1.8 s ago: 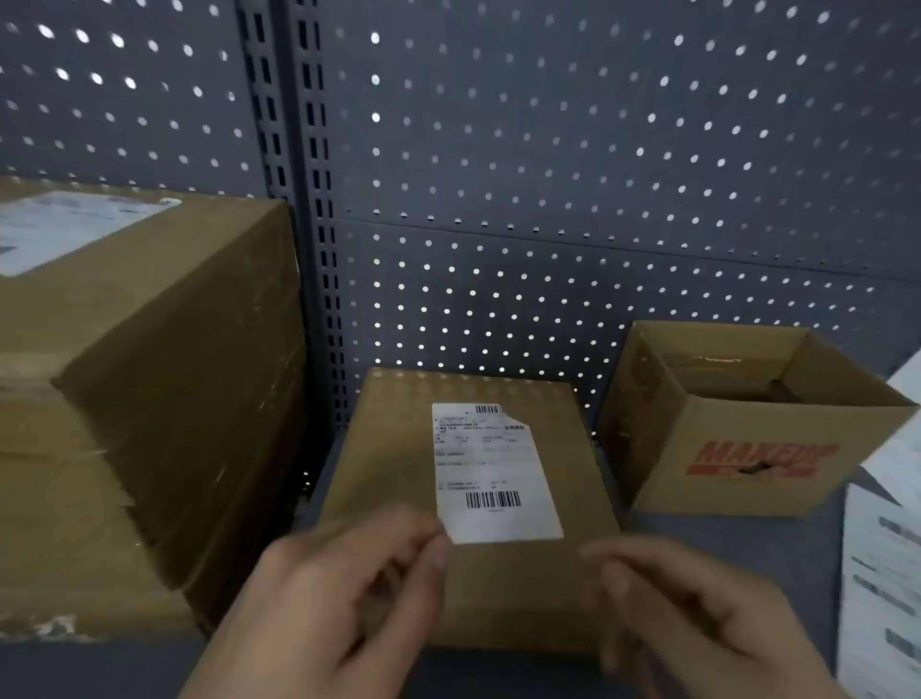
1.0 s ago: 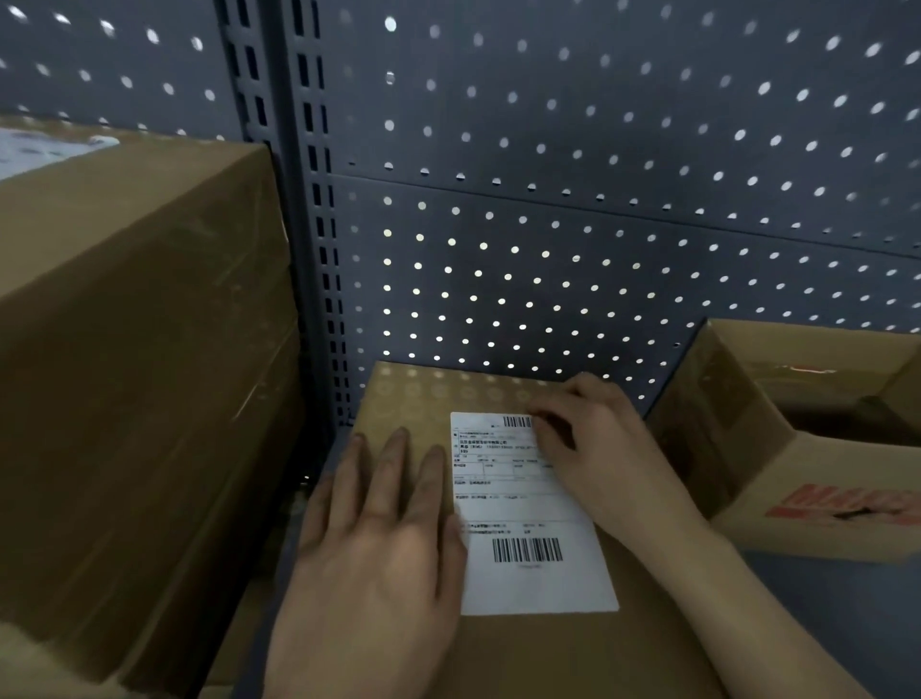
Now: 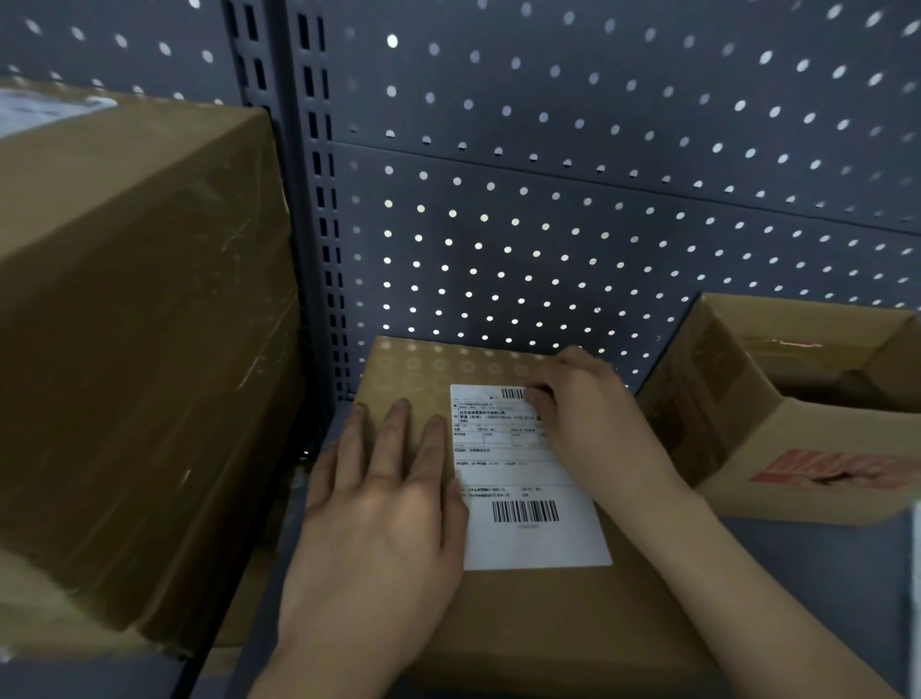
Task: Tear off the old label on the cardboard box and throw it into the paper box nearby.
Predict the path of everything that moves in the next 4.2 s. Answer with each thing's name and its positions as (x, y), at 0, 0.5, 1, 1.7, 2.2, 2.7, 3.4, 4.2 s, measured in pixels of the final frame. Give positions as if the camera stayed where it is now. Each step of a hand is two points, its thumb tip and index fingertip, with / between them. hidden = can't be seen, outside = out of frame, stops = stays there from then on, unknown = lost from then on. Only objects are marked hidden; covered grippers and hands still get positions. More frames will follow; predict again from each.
left hand: (451, 483)/(423, 440) (451, 483)/(431, 441) (452, 472)/(369, 381) (450, 482)/(388, 395) (447, 480)/(386, 399) stops
right hand: (533, 382)/(531, 386) (531, 383)/(530, 392) (546, 397)/(538, 375) (543, 390)/(539, 392) (540, 392)/(533, 398) (533, 396)/(520, 390) (553, 403)/(542, 403) (535, 400)/(541, 411)

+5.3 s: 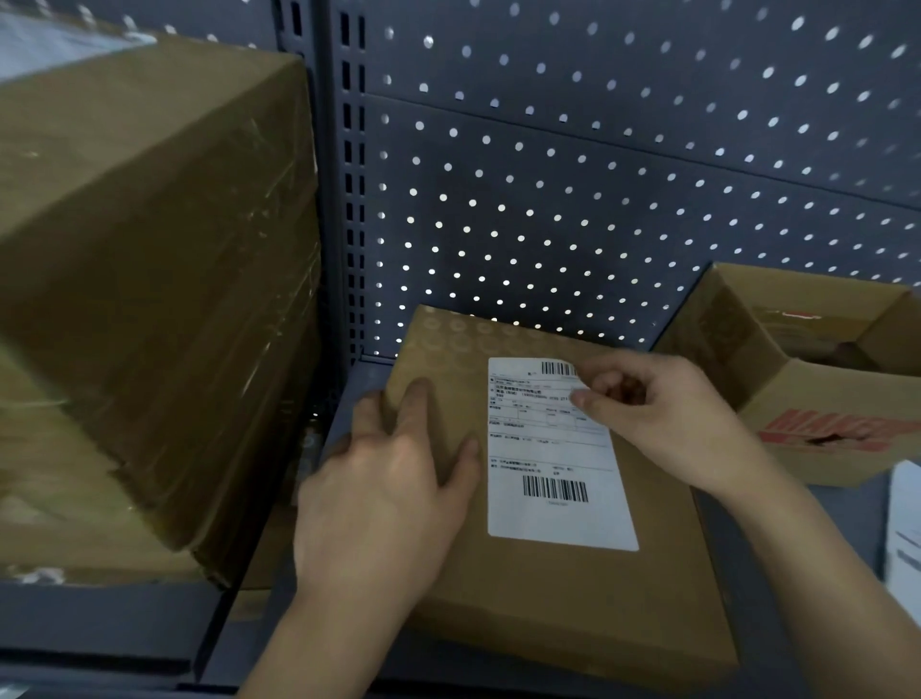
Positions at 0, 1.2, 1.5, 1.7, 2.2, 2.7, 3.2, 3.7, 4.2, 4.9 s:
old white shipping label with torn corner: (553, 451) (544, 439) (544, 440) (544, 440) (544, 441) (545, 441) (553, 421) (618, 352) (669, 376) outside
left hand: (479, 431)/(424, 357) (481, 428)/(411, 355) (479, 428)/(417, 352) (479, 428)/(413, 354) (478, 427)/(409, 359) (473, 428)/(407, 360) (472, 426)/(406, 358) (482, 428)/(421, 359) (481, 422)/(443, 349) (493, 432)/(456, 372)
right hand: (574, 392)/(566, 376) (602, 335)/(585, 329) (535, 395)/(552, 412) (545, 386)/(551, 415) (543, 380)/(532, 382) (551, 383)/(550, 373) (574, 373)/(573, 367) (667, 318)/(667, 318) (698, 371)/(717, 364) outside

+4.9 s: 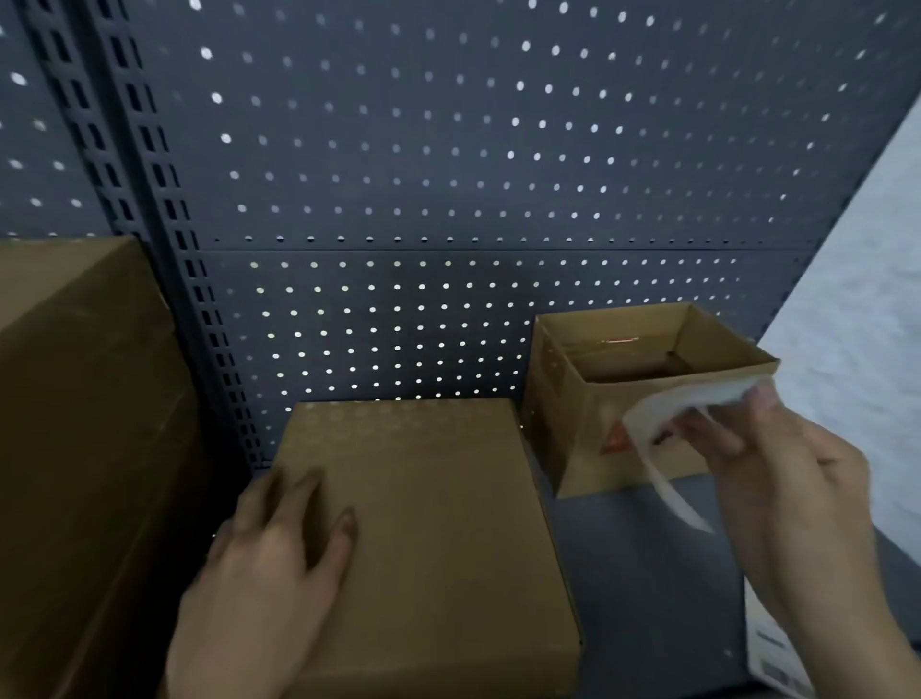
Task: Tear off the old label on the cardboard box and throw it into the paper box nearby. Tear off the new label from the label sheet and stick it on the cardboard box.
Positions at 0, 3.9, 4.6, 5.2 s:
old white shipping label with torn corner: (665, 425) (633, 363) stops
new white barcode shipping label: (777, 651) (777, 651) (777, 651) (810, 628)
left hand: (356, 509)/(325, 461) (444, 507)/(430, 461) (821, 608)/(791, 568) (774, 553)/(749, 510)
right hand: (754, 380)/(683, 396) (863, 430)/(837, 417) (801, 566)/(808, 536) (829, 549)/(838, 549)

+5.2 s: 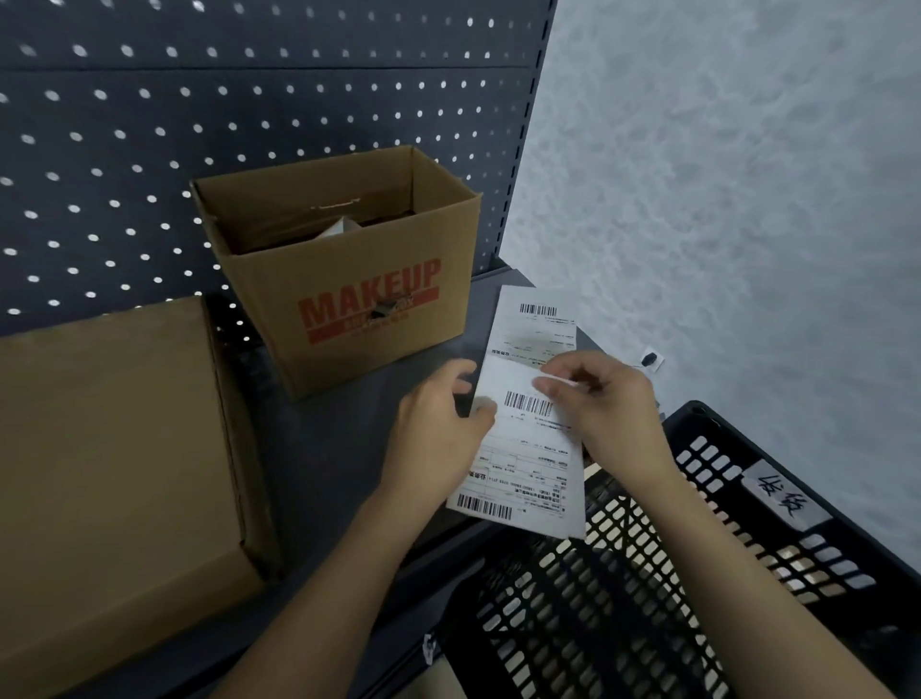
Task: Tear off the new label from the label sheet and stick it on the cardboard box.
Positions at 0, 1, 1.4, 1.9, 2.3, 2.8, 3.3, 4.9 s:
new white barcode shipping label: (524, 454) (553, 441) (557, 435) (567, 441) (568, 467) (562, 469) (569, 518) hidden
left hand: (493, 397)/(478, 362) (508, 398)/(506, 397) (503, 396)/(502, 394) (488, 370)/(490, 379) (493, 351)/(511, 383) (498, 386)/(522, 405) (520, 406)/(542, 428) unknown
right hand: (540, 380)/(544, 378) (568, 372)/(578, 330) (591, 389)/(611, 354) (617, 407)/(624, 347) (625, 414)/(614, 358) (615, 412)/(644, 343) (529, 431)/(520, 399) unknown

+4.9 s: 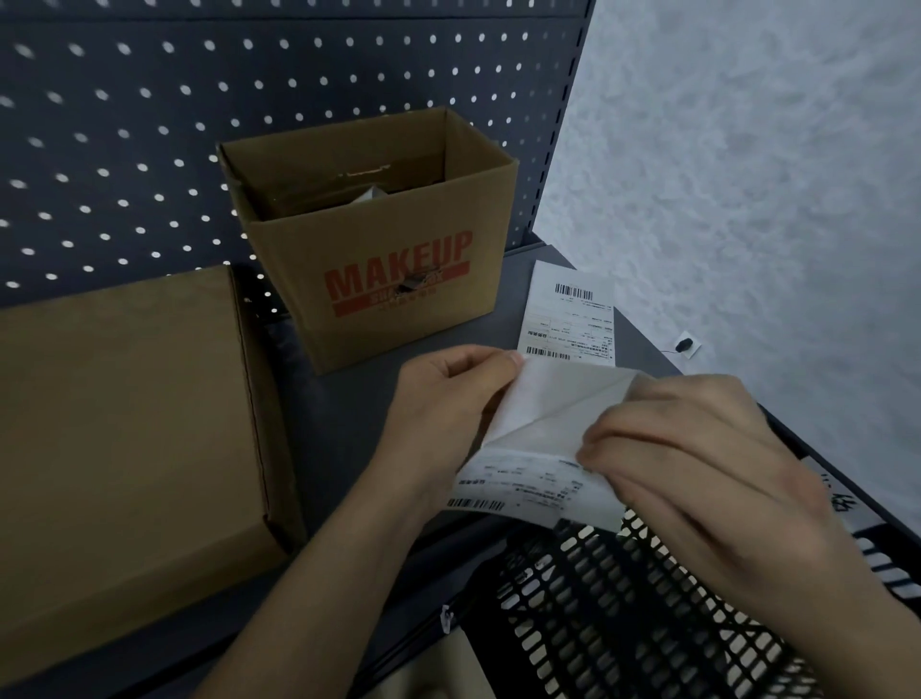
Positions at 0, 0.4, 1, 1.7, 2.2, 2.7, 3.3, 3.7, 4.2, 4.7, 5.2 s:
new white barcode shipping label: hidden hidden hidden hidden hidden hidden (229, 533) (6, 519) outside outside outside

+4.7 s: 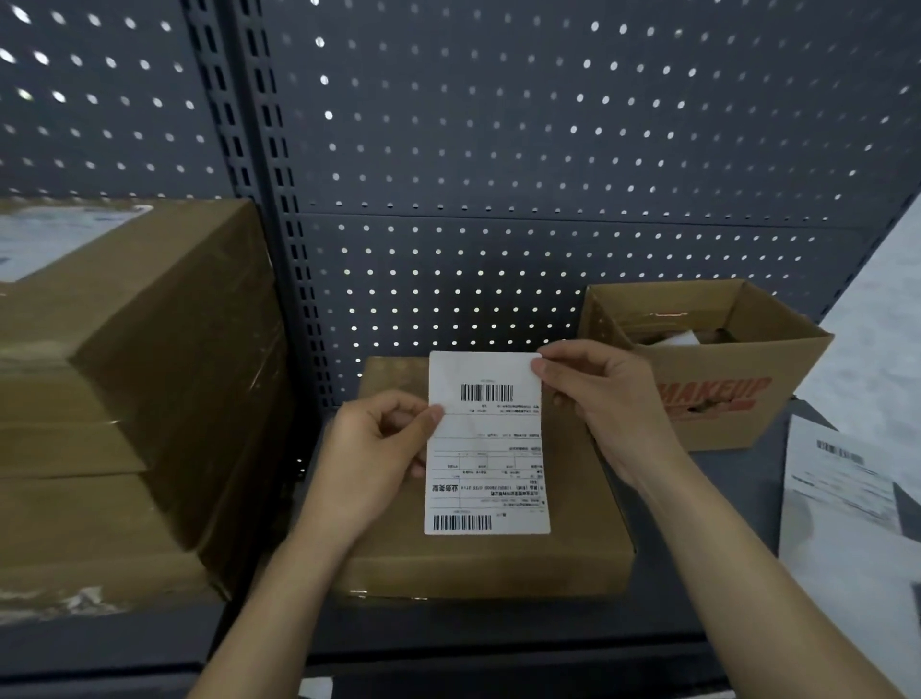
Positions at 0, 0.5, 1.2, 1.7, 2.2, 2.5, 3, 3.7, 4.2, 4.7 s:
left hand: (435, 410)/(441, 420) (423, 407)/(428, 418) (446, 431)/(428, 427) (445, 436)/(423, 425) (443, 437)/(427, 404) (440, 439)/(422, 404) (450, 463)/(436, 425) (452, 484)/(441, 431) (470, 480)/(434, 406) (466, 432)/(426, 406)
right hand: (536, 363)/(536, 355) (518, 359)/(514, 355) (515, 375)/(513, 368) (512, 378)/(512, 370) (511, 385)/(510, 373) (508, 390)/(508, 374) (494, 445)/(497, 421) (504, 488)/(521, 455) (473, 497)/(500, 413) (479, 434)/(511, 391)

